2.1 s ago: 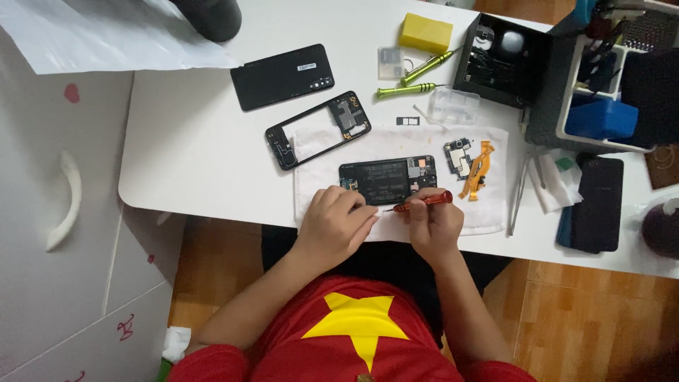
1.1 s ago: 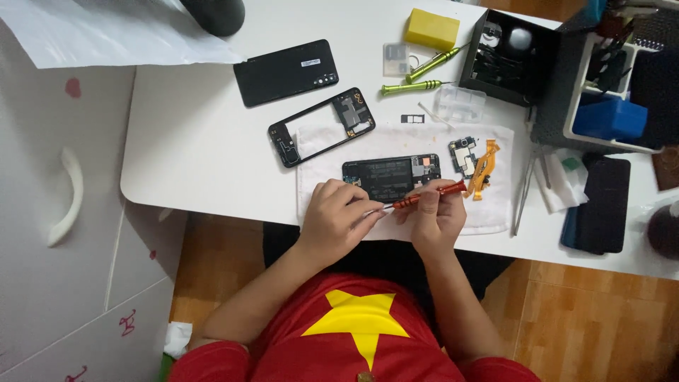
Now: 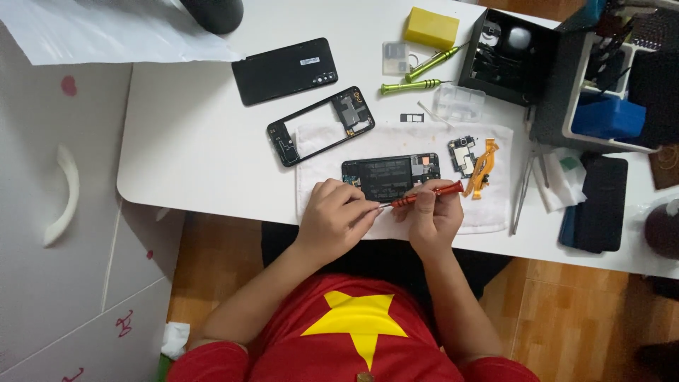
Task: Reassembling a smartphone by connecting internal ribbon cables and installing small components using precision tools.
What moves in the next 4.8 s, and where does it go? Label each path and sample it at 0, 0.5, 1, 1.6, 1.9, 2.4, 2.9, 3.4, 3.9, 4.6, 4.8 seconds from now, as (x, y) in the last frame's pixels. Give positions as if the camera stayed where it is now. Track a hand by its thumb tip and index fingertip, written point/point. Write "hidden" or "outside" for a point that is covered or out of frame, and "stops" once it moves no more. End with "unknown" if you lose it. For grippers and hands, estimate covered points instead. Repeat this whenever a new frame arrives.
red precision screwdriver: (423, 195) (423, 195) (406, 174) (402, 174) (400, 174) (396, 177) (395, 179) (383, 180) (397, 169) stops
left hand: (374, 209)/(376, 206) (369, 211)/(369, 192) (357, 205)/(351, 178) (356, 205)/(350, 178) (357, 204)/(349, 178) (358, 205)/(351, 178) (358, 204)/(350, 179) (364, 200)/(360, 173) (354, 175)/(359, 166) (352, 188)/(355, 177) (352, 187)/(357, 177)
right hand: (427, 191)/(417, 193) (427, 190)/(416, 192) (407, 170)/(398, 173) (401, 167)/(396, 172) (400, 168)/(394, 172) (394, 178)/(390, 177) (392, 179)/(387, 178) (363, 178)/(372, 181) (378, 164)/(386, 171) (392, 164)/(390, 170) (392, 165)/(390, 170)

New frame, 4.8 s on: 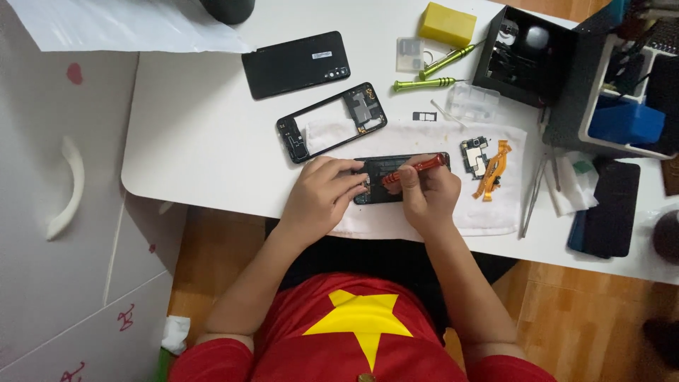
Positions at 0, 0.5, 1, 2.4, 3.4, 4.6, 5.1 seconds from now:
red precision screwdriver: (411, 171) (409, 171) (406, 173) hidden (367, 194) (374, 184) (371, 185)
left hand: (363, 186)/(368, 176) (363, 186)/(368, 176) (364, 186)/(368, 177) (378, 183)/(387, 179) (375, 187)/(388, 191) (389, 196)/(390, 177) (388, 205)/(385, 187)
right hand: (405, 165)/(402, 169) (404, 166)/(401, 169) (401, 168)/(400, 172) (383, 178)/(383, 180) (383, 191)/(392, 194) (391, 176)/(398, 183) (372, 187)/(393, 184)

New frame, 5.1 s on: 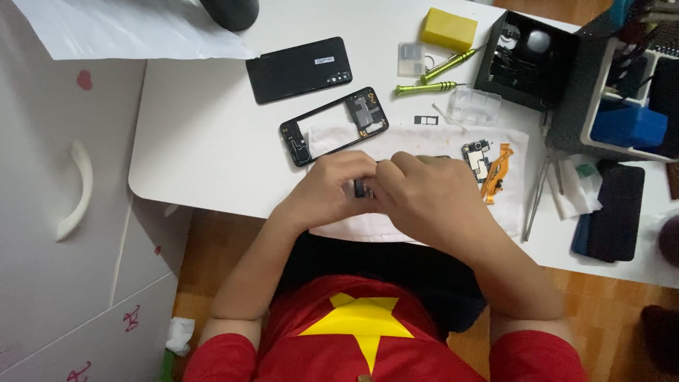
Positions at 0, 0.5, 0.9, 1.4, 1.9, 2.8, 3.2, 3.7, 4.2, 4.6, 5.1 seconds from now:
red precision screwdriver: (374, 185) (371, 186) hidden hidden hidden (578, 183) (537, 179) (540, 168) (555, 163) (545, 156) (554, 162)
left hand: (390, 206)/(386, 188) (381, 190)/(387, 185) (378, 185)/(385, 184) (380, 189)/(377, 192) (382, 189)/(384, 193) (367, 211)/(363, 195) (369, 217)/(354, 210) (371, 214)/(358, 207) (372, 211)/(360, 202) stops
right hand: (374, 188)/(395, 185) (386, 179)/(392, 182) (382, 185)/(383, 178) (390, 183)/(388, 183) (384, 184)/(390, 192) (622, 199)/(585, 216) (577, 194)/(553, 204) (577, 188)/(556, 194) (575, 179)/(566, 182) (544, 169)/(548, 179) (553, 186)/(567, 180)

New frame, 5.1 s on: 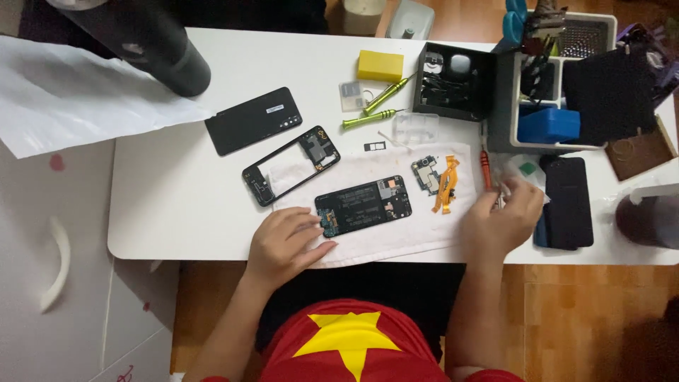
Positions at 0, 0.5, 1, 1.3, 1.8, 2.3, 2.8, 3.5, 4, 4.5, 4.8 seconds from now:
metal tweezers: (500, 191) (512, 186) (545, 208) (563, 222) (552, 208) (556, 210) (553, 203) (545, 202) (544, 202) (551, 201) (539, 219)
left hand: (331, 239)/(321, 231) (353, 232)/(337, 207) (354, 235)/(342, 196) (354, 235)/(342, 195) (353, 234)/(344, 192) stops
right hand: (497, 190)/(506, 183) (497, 192)/(511, 184) (522, 220)/(509, 205) (559, 232)/(540, 224) (557, 208)/(546, 205) (557, 199)/(543, 205) (564, 195)/(539, 198) (564, 197)/(530, 194) (562, 196)/(527, 196) (555, 197)/(528, 188) (517, 208)/(511, 194)

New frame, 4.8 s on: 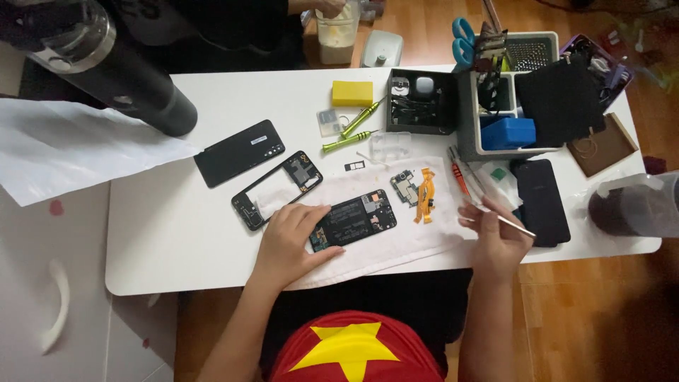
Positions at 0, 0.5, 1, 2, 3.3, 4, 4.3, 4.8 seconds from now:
metal tweezers: (501, 218) (466, 220) (489, 222) (487, 222) (493, 235) (490, 234) stops
phone motherboard: (404, 188) (404, 188) (404, 188) (407, 187) (382, 202) (380, 213) stops
left hand: (340, 249)/(330, 208) (341, 244)/(337, 209) (385, 229)/(379, 193) (399, 198)/(409, 154) (374, 192)/(378, 183) (386, 228)/(388, 190) (388, 228)/(388, 183) (387, 229)/(387, 206)
right hand: (490, 210)/(484, 198) (463, 221)/(459, 208) (483, 228)/(480, 213) (489, 231)/(482, 220) (493, 230)/(484, 219) (488, 229)/(481, 220) stops

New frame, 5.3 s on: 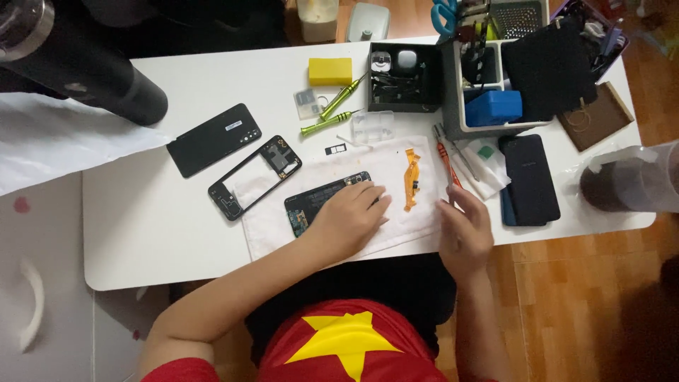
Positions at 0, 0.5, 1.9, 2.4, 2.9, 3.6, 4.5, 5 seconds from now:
metal tweezers: (451, 196) (443, 202) (411, 197) stops
long orange ribbon cable: (410, 183) (408, 191) (327, 198) (313, 198) (304, 198) (308, 199) (336, 195) hidden
left hand: (387, 216)/(388, 197) (418, 165)/(418, 153) (323, 196)/(325, 175) (296, 223)/(299, 208) (294, 220)/(299, 211) (300, 222)/(299, 209) (330, 201)/(328, 197) (329, 195)/(340, 192)
right hand: (447, 208)/(438, 201) (419, 225)/(430, 194) (338, 197)/(337, 200) (350, 182)/(348, 187) (370, 172)/(368, 173) (371, 186)/(367, 184) stops

